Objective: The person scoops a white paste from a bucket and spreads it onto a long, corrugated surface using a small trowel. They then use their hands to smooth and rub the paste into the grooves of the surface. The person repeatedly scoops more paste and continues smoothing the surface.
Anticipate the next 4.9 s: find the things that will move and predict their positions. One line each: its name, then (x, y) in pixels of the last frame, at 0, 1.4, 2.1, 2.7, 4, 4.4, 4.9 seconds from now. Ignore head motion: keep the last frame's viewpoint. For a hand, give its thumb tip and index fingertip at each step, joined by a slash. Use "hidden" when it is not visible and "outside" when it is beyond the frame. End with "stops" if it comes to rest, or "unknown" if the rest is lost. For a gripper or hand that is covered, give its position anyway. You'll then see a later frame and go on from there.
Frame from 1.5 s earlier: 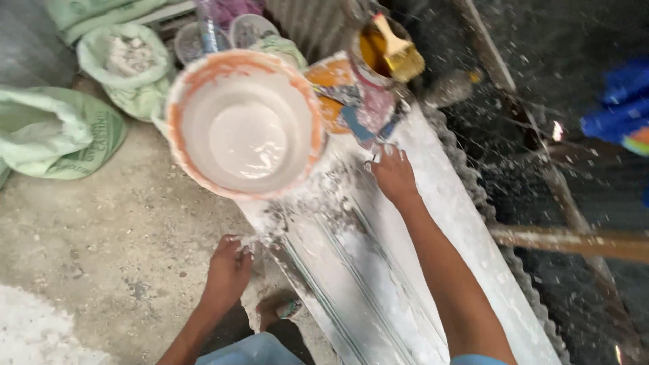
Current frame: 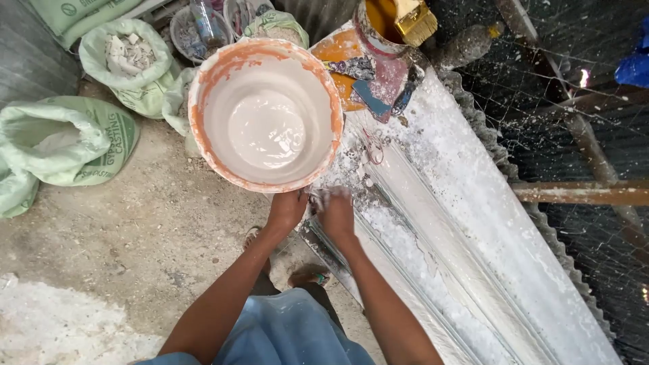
red string loop: (373, 150) (373, 150) (373, 150) (373, 150) (366, 146) (385, 128) (378, 133)
red string loop: (309, 198) (333, 211) (315, 201) stops
left hand: (306, 194)/(303, 187) (330, 230)/(328, 224) (363, 278)/(365, 264) (325, 226)/(324, 217) (357, 177)/(353, 164) (363, 136)/(363, 127) (370, 141)/(363, 128)
right hand: (318, 203)/(324, 198) (338, 220)/(345, 218) (393, 281)/(396, 262) (333, 249)/(348, 229) (364, 158)/(369, 151) (384, 138)/(386, 134) (367, 164)/(375, 152)

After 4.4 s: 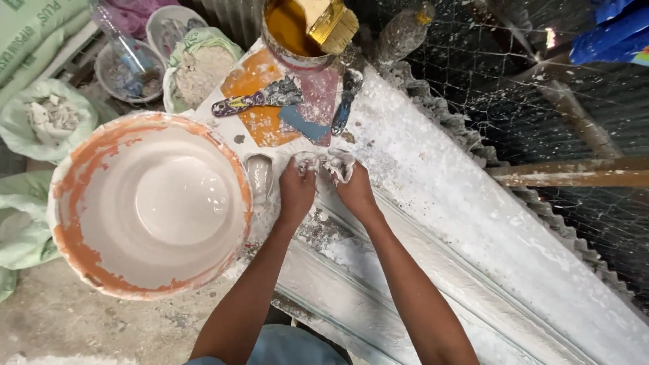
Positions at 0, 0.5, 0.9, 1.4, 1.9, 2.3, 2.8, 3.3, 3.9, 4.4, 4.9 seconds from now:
left hand: (307, 171)/(305, 159) (315, 175)/(307, 160) (304, 175)/(297, 163) (311, 178)/(311, 172) (306, 181)/(305, 173) (316, 207)/(321, 206) (342, 212)/(335, 200) (350, 215)/(348, 201) (338, 214)/(335, 201) (322, 204)/(325, 205) (305, 261)/(312, 241)
right hand: (330, 170)/(332, 163) (320, 198)/(328, 180) (318, 183)/(324, 175) (369, 190)/(353, 175) (341, 194)/(350, 190) (343, 192)/(354, 188) (375, 217)/(387, 211) (411, 251)/(414, 242) (418, 265)/(425, 248) (340, 210)/(343, 182) (373, 234)/(384, 222)

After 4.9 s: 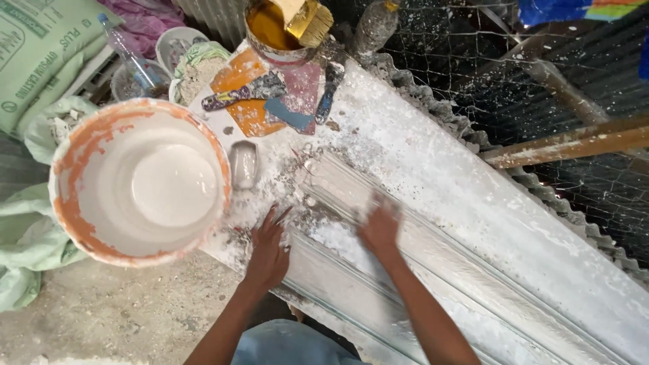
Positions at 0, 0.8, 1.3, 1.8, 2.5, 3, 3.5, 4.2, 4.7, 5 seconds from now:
orange plaster bucket: (141, 182) (141, 182) (141, 182) (152, 190) (164, 187) (170, 186) (160, 184) (156, 186) (159, 182) (152, 182)
left hand: (284, 240)/(291, 222) (251, 336)/(258, 336) (238, 333)/(238, 314) (103, 272)/(77, 253) (75, 182)/(75, 171) (92, 182)/(91, 173) (75, 183)/(81, 180) (67, 182)/(74, 178) (70, 184)/(78, 176) (64, 185)/(74, 176)
right hand: (360, 222)/(371, 210) (292, 165)/(283, 144) (342, 133)/(338, 129) (204, 178)/(197, 162) (213, 173)/(229, 162) (231, 175)/(214, 176) (231, 199)/(253, 195) (205, 216)/(223, 211) (213, 198)/(226, 198) (187, 202)/(210, 204)

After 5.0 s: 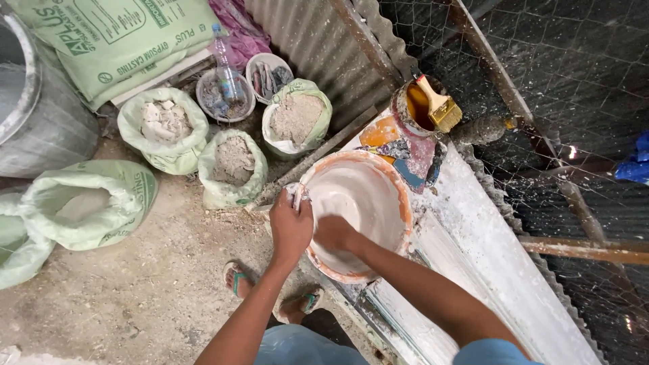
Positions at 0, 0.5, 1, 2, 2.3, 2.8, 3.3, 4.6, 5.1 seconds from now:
orange plaster bucket: (354, 217) (355, 219) (356, 219) (352, 221) (354, 221) (354, 221) (350, 226) (433, 185) (421, 185)
left hand: (309, 208)/(306, 200) (307, 212)/(305, 200) (307, 214)/(305, 202) (306, 214)/(302, 201) (308, 212)/(297, 200) (305, 212)/(305, 204) (307, 216)/(304, 209) (486, 196)/(492, 189) (467, 192)/(472, 196)
right hand: (314, 227)/(325, 233) (328, 243)/(335, 245) (337, 239)/(341, 241) (345, 211)/(344, 209) (316, 244)/(326, 246) (361, 232)/(367, 228) (346, 198)/(346, 203) (481, 222)/(478, 229) (459, 215)/(454, 223)

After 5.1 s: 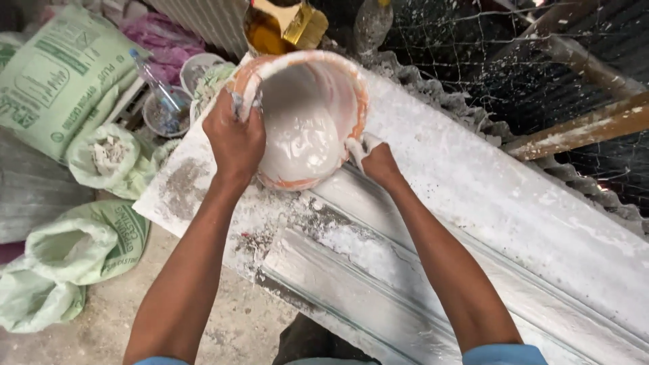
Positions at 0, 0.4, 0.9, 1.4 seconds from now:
orange plaster bucket: (298, 121) (306, 126) (414, 182) outside
left hand: (247, 106)/(245, 109) (263, 120)/(260, 133) (385, 203)/(386, 227) outside
right hand: (348, 140)/(355, 152) (348, 147)/(355, 158) (433, 198)/(429, 195) outside/(643, 326)

